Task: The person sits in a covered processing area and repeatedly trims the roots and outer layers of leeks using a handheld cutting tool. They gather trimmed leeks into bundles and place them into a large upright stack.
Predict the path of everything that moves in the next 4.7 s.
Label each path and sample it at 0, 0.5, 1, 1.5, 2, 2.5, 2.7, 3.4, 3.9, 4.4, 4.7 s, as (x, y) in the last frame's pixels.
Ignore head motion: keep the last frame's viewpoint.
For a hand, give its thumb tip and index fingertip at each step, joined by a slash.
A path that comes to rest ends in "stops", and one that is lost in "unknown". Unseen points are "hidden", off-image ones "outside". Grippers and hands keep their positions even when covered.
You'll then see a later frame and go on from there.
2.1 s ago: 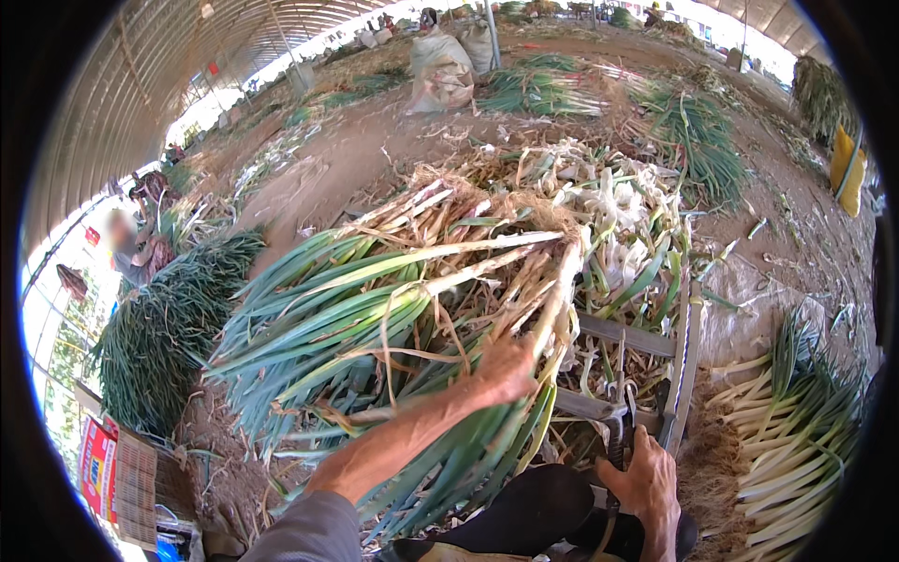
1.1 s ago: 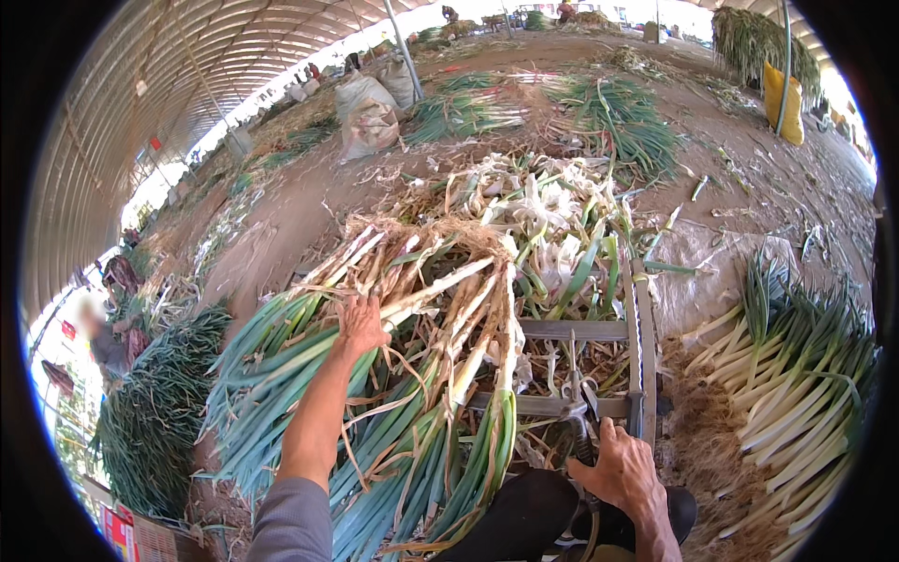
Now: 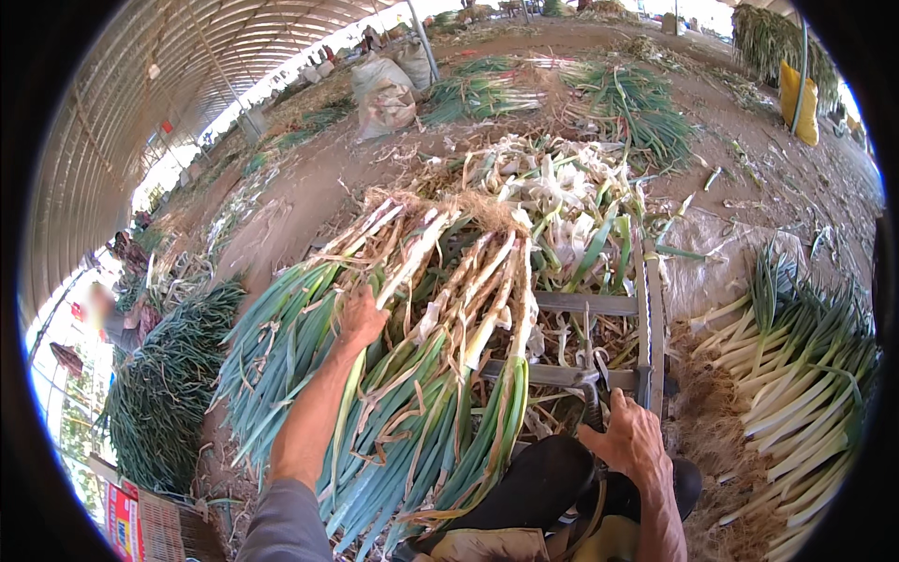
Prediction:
long pale-stemmed leek: (377, 303) (384, 327) hidden hidden hidden hidden hidden hidden hidden hidden hidden
leek with dry brown skin: (427, 320) (443, 328) (414, 309) (384, 279) (373, 277) (373, 277) (373, 277) (373, 277) (373, 277) hidden hidden
thick white-stemmed leek: hidden hidden (468, 360) (468, 360) (468, 360) (487, 353) (485, 344) (458, 359) stops
small leek with short leaves: hidden hidden hidden hidden hidden hidden hidden (512, 359) (520, 357) (526, 240) (519, 199)
left hand: (383, 311)/(368, 288) (455, 345)/(442, 332) (424, 318)/(410, 317) (397, 277)/(384, 275) (479, 335)/(471, 314) (491, 357)/(483, 354) (488, 363)/(486, 338) (511, 380)/(495, 358) (516, 371)/(531, 359) (516, 222)/(508, 220) (515, 317)/(489, 293)
right hand: (581, 431)/(618, 402) (579, 432)/(615, 404) (578, 430)/(615, 404) (580, 428)/(614, 402) (576, 431)/(610, 401) (579, 436)/(609, 411) (580, 439)/(611, 418) (573, 434)/(601, 417) (576, 433)/(607, 414) (581, 421)/(611, 406) (576, 428)/(604, 409)

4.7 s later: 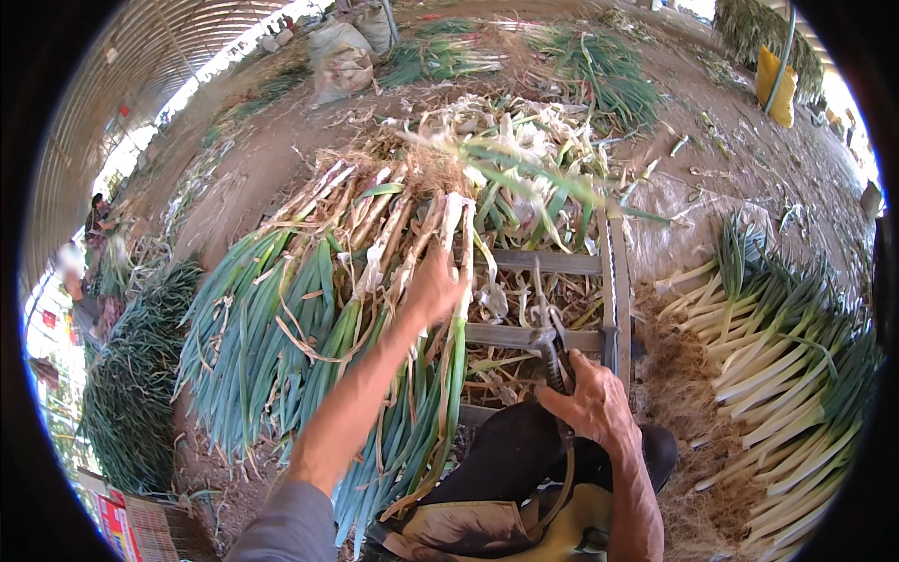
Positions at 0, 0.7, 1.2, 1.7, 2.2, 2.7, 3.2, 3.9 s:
handheld trimming tool with hose: (551, 351) (530, 388) (509, 355) (509, 328) (514, 388) (512, 368) (501, 311) (529, 339)
small leek with short leaves: (475, 152) (459, 177) stops
slender leek: (459, 320) (460, 345) (457, 334) (454, 329) (452, 333) (451, 333) (455, 308) (455, 301)
left hand: (473, 276)/(446, 251) (486, 358)/(461, 336) (481, 349)/(463, 336) (466, 341)/(459, 331) (460, 339)/(453, 333) (459, 339)/(454, 331) (485, 325)/(469, 318) (489, 310)/(474, 299)
right hand: (542, 392)/(571, 371) (540, 425)/(571, 404) (521, 389)/(550, 367) (516, 359)/(543, 348) (524, 424)/(553, 396) (521, 401)/(547, 376) (506, 343)/(534, 331) (526, 378)/(554, 357)

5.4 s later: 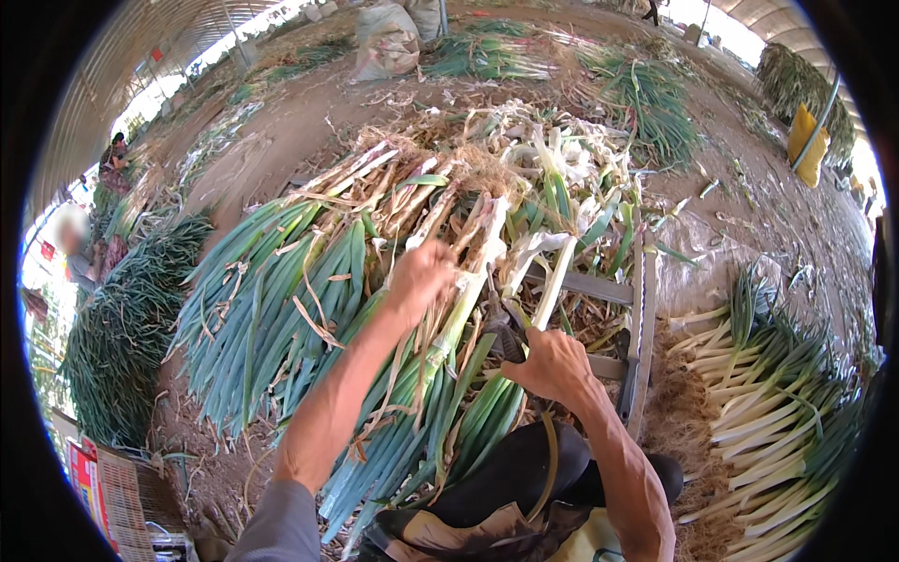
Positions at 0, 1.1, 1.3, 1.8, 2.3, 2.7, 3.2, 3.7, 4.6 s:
handheld trimming tool with hose: (508, 334) (525, 388) (516, 416) (522, 341) (517, 282) (550, 375) (544, 380) (484, 391) (497, 337)
thick white-stemmed leek: (448, 337) (461, 357) (464, 358) (478, 332) (483, 322) (478, 324) (505, 375) (477, 352) (477, 352)
leek with loose outer skin: hidden hidden hidden hidden hidden hidden (435, 314) (423, 332) (435, 301)
left hand: (449, 276)/(454, 263) (461, 376)/(445, 352) (463, 373)/(450, 351) (474, 353)/(460, 340) (482, 350)/(463, 338) (483, 331)/(475, 314) (502, 396)/(490, 365) (426, 338)/(417, 323) (441, 175)/(416, 164)
right hand: (510, 367)/(537, 355) (538, 435)/(561, 415) (533, 459)/(560, 436) (527, 379)/(550, 365) (519, 316)/(540, 313) (553, 430)/(571, 403) (546, 428)/(570, 404) (494, 436)/(524, 414) (496, 374)/(523, 365)

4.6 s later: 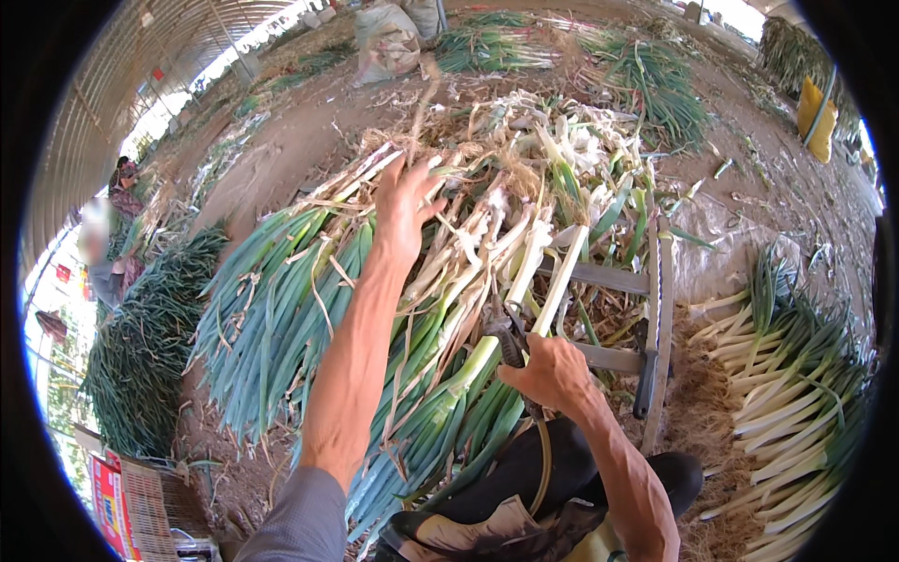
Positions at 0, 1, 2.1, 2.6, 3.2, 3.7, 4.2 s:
handheld trimming tool with hose: (507, 334) (523, 284) (492, 398) (497, 389) (518, 312) (497, 373) (483, 401)
leek with loose outer skin: (442, 301) (450, 289) (431, 349) (448, 337) (448, 328) (428, 298) (418, 323)
left hand: (439, 174)/(415, 164) (455, 300)/(445, 294) (437, 355)/(430, 341) (453, 350)/(438, 332) (450, 341)/(437, 336) (434, 318)/(429, 295) (415, 322)/(415, 300)
right hand: (507, 373)/(535, 362) (522, 317)/(546, 317) (503, 444)/(537, 424) (505, 430)/(537, 414) (516, 350)/(544, 342) (507, 415)/(531, 395) (494, 442)/(523, 419)

